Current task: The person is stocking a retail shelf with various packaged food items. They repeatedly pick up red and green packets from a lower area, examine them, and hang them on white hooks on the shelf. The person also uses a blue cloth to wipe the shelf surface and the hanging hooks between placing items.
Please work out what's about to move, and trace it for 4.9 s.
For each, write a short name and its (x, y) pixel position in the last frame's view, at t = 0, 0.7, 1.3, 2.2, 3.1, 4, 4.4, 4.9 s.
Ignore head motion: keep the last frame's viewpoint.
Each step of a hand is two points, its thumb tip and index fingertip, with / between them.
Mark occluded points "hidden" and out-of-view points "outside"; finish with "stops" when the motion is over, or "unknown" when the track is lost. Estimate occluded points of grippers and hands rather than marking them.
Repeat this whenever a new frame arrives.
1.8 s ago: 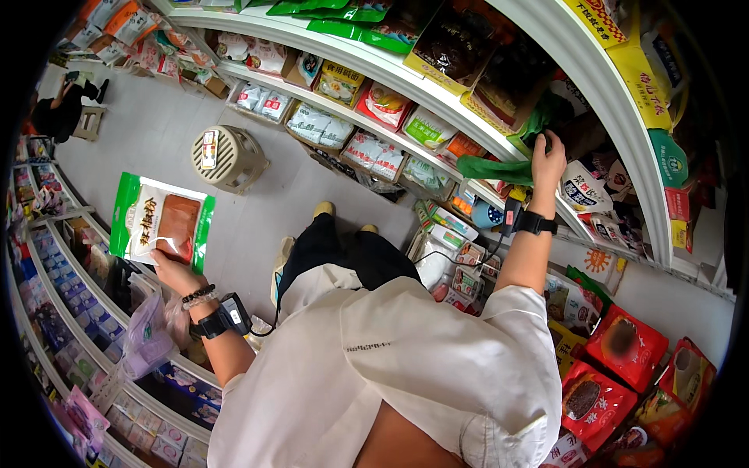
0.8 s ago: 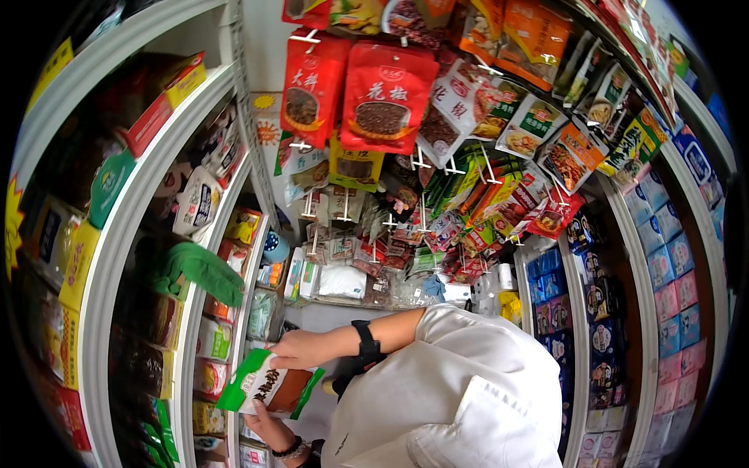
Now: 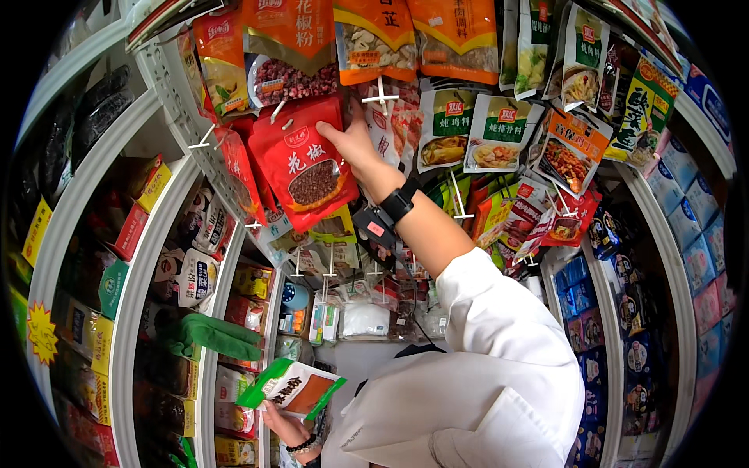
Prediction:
green and white chili powder packet: (293, 390) (298, 390) (283, 389) (288, 324) (308, 168) (306, 157) stops
green cloth: (213, 336) (213, 336) (213, 336) (213, 336) (213, 336) (201, 335) (198, 328) (298, 262)
red peppercorn packets: (304, 164) (300, 169) (298, 154) (256, 121) stops
left hand: (262, 402)/(269, 392) (270, 401)/(273, 392) (254, 400)/(258, 389) (267, 324)/(273, 322) (286, 320)/(286, 313) (203, 332)/(196, 332) (208, 350)/(197, 340) (282, 252)/(268, 237)
right hand: (320, 123)/(345, 96) (314, 163)/(323, 125) (303, 143)/(295, 112) (294, 299)/(293, 289) (308, 116)/(314, 115) (323, 303)/(315, 298) (278, 334)/(260, 296) (317, 219)/(315, 189)

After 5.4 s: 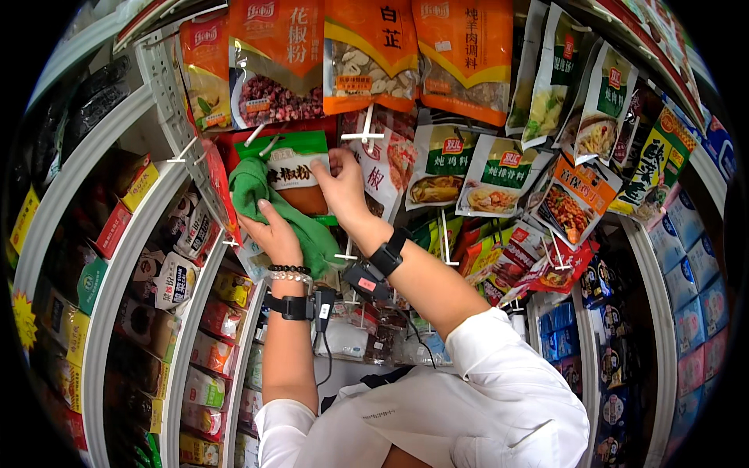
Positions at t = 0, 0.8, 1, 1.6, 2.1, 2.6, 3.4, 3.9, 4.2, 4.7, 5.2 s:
green cloth: (279, 211) (304, 219) (331, 260) (159, 337) (167, 327) stops
white floral peppercorn packets: (383, 161) (383, 161) (383, 161) (383, 161) (383, 161) (373, 169) (375, 167) (365, 162) (374, 161) (363, 172) (363, 172)
left hand: (265, 201)/(237, 194) (306, 238)/(298, 204) (325, 261)/(316, 237) (132, 338)/(136, 330) (143, 316)/(130, 320) (149, 336)/(134, 335) (231, 304)/(214, 289) (352, 213)/(347, 186) (347, 195)/(340, 169) (343, 204)/(341, 180) (322, 245)/(321, 226)
right hand: (316, 163)/(327, 155) (327, 172)/(317, 177) (333, 169)/(324, 168) (335, 210)/(355, 176) (411, 196)/(441, 174) (407, 173)/(419, 158) (406, 165)/(415, 155) (381, 171)/(403, 151) (379, 161)/(413, 133) (376, 224)/(391, 197) (406, 363)/(407, 354)

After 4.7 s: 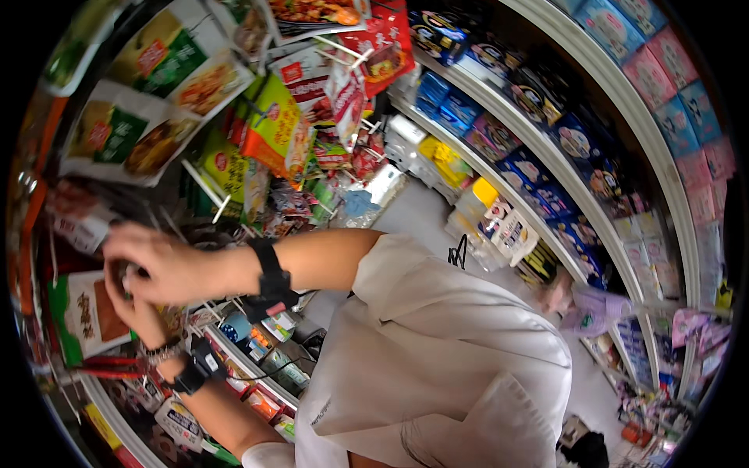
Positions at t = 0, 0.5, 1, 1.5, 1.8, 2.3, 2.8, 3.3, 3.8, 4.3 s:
blue cloth: (357, 207) (357, 207) (357, 207) (357, 207) (357, 207) (357, 207) (360, 200) (374, 203) (440, 231) (412, 263)
left hand: (128, 268)/(110, 254) (157, 313)/(142, 300) (202, 364)/(193, 350) (229, 374)/(224, 365) (286, 307)/(285, 299) (360, 250)/(356, 242) (364, 220)/(362, 219) (370, 215)/(370, 210) (422, 236)/(425, 223) (410, 269)/(401, 247)
right hand: (135, 280)/(116, 246) (317, 303)/(309, 296) (340, 370)/(336, 362) (347, 360)/(342, 352) (372, 336)/(372, 331) (452, 280)/(452, 270) (443, 300)/(445, 292) (436, 298)/(439, 290) (438, 263)/(449, 236) (414, 272)/(403, 261)

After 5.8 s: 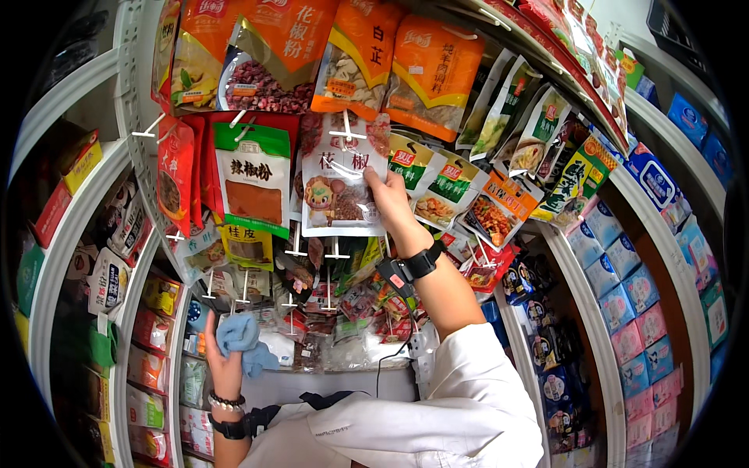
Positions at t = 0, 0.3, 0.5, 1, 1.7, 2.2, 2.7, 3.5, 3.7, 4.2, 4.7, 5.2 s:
blue cloth: (243, 340) (272, 323) (275, 299) (304, 355) (270, 395) (276, 398) (279, 403) (300, 418) (305, 421) outside outside (108, 465)
white floral peppercorn packets: (343, 175) (345, 187) (352, 191) (350, 273) (264, 320) (260, 326) (260, 328) (262, 351) (251, 354) (262, 423) outside (97, 420)
white floral peppercorn packets: hidden hidden hidden (338, 154) (338, 154) (329, 161) (346, 180) (348, 324) (319, 346) (269, 394) (140, 449) (83, 396)
left hand: (239, 341)/(216, 313) (252, 310)/(255, 296) (250, 286)/(260, 268) (304, 305)/(321, 279) (237, 342)/(245, 327) (234, 348)/(240, 333) (236, 350)/(241, 336) (273, 357)/(269, 342) (282, 375)/(278, 358) (253, 405)/(259, 392) (132, 466)/(137, 450) unknown
right hand: (367, 168)/(361, 173) (374, 167)/(363, 171) (380, 172)/(362, 173) (371, 248)/(354, 250) (343, 163)/(352, 155) (330, 152)/(328, 155) (362, 159)/(351, 165) (357, 291)/(338, 297) (332, 317)/(315, 320) (280, 367)/(269, 363) (140, 426)/(144, 436) (68, 352)/(68, 361)

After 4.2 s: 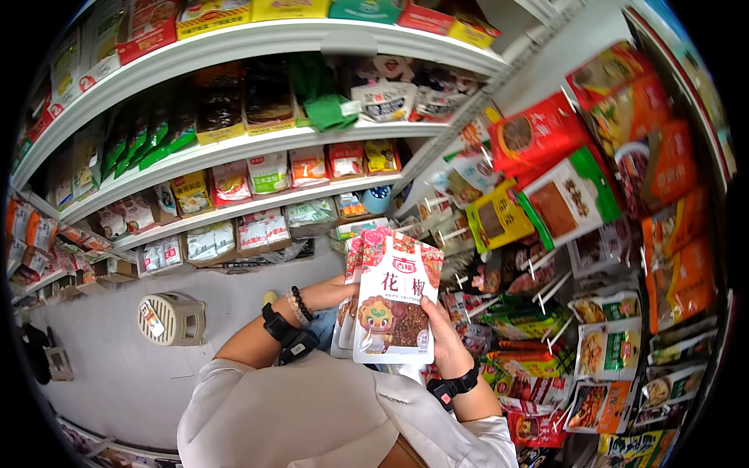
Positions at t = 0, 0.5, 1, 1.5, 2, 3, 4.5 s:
blue cloth: (282, 287) (200, 229) (210, 140) (236, 130) (235, 143) (234, 171) (347, 263)
white floral peppercorn packets: (348, 298) (227, 199) (248, 120) (259, 122) (247, 106) (253, 97) (253, 97)
white floral peppercorn packets: (397, 298) (257, 174) (270, 100) (277, 112) (280, 114) (275, 95) (275, 95)
left hand: (367, 285)/(378, 286) (223, 166)/(244, 170) (236, 89)/(241, 88) (255, 93)/(248, 88) (242, 94)/(230, 98) (218, 143)/(218, 135) (348, 224)/(347, 217)
right hand: (421, 299)/(412, 286) (284, 171)/(268, 177) (299, 76)/(287, 78) (293, 92)/(296, 87) (301, 89)/(304, 83) (374, 166)/(375, 165) (618, 235)/(623, 236)

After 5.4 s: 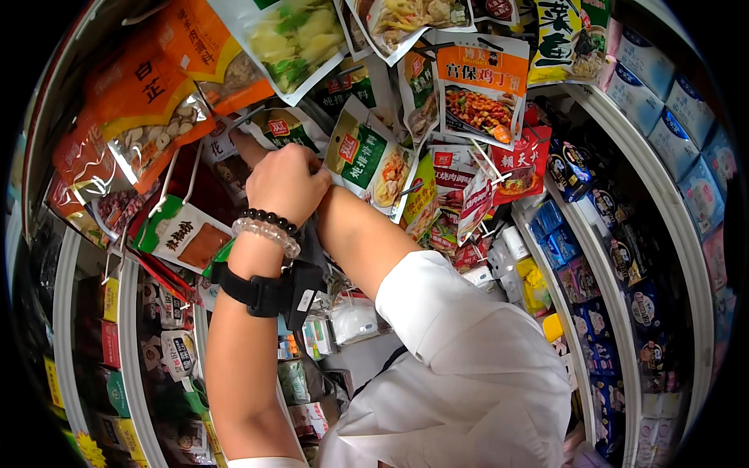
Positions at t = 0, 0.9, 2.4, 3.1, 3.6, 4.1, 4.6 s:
blue cloth: hidden (224, 253) (323, 308) (315, 322) (301, 339) (295, 352) (279, 358)
green and white rib seasoning packet: (370, 158) (326, 299) (365, 208) (345, 136) (311, 140) stops
left hand: (322, 170)/(305, 171) (260, 262)/(248, 254) (306, 279)/(287, 262) (312, 300)/(299, 291) (295, 319)/(285, 311) (285, 332)/(276, 326) (269, 340)/(262, 334)
right hand: (232, 146)/(238, 132) (228, 188)/(239, 165) (367, 138)/(369, 134) (359, 79)/(364, 80) (347, 123)/(344, 120) (245, 151)/(254, 130) (251, 113)/(261, 117)

